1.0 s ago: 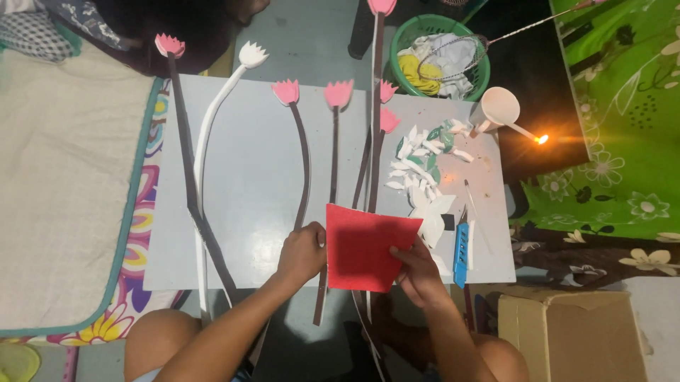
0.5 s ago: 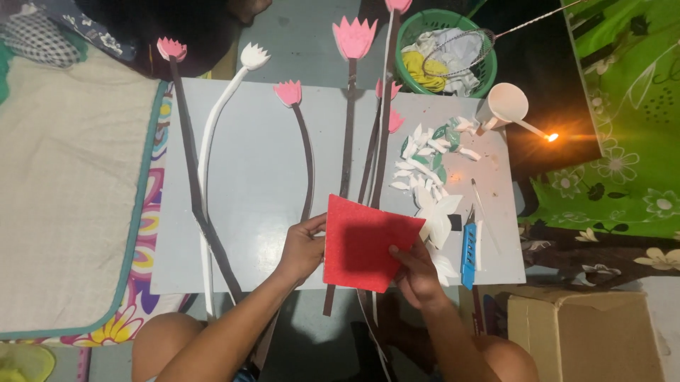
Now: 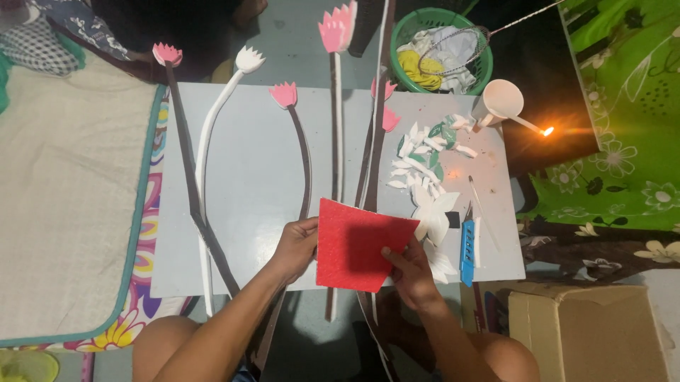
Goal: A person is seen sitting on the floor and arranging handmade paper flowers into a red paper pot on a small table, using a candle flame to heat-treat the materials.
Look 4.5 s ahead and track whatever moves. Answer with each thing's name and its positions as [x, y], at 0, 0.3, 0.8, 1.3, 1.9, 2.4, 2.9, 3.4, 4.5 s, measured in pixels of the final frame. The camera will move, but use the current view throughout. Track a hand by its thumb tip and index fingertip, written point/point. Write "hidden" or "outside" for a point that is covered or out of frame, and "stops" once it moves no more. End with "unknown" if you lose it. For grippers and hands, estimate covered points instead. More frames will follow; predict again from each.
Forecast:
red paper pot: [361, 246] [360, 249] [360, 250] [366, 263] [369, 275] [368, 273] [348, 250] [345, 251] [342, 244]
wide pink paper flower with straight brown stem: [337, 161] [318, 163] [336, 172] [352, 176] [366, 189] [365, 185] [333, 174] [331, 181] [327, 193]
pink paper flower with long brown stem: [375, 149] [370, 146] [363, 148] [380, 148] [405, 163] [394, 158] [352, 154] [347, 163] [345, 183]
left hand: [329, 225]/[336, 222] [327, 228]/[333, 223] [332, 233]/[337, 227] [344, 252]/[346, 237] [350, 266]/[352, 249] [349, 262]/[352, 246] [332, 239]/[330, 230] [330, 236]/[327, 233] [324, 226]/[317, 215]
right hand: [388, 249]/[389, 231] [387, 251]/[388, 233] [384, 252]/[386, 234] [428, 231]/[400, 224] [416, 232]/[388, 221] [427, 223]/[390, 217] [385, 239]/[381, 214] [388, 228]/[378, 216] [355, 264]/[369, 271]

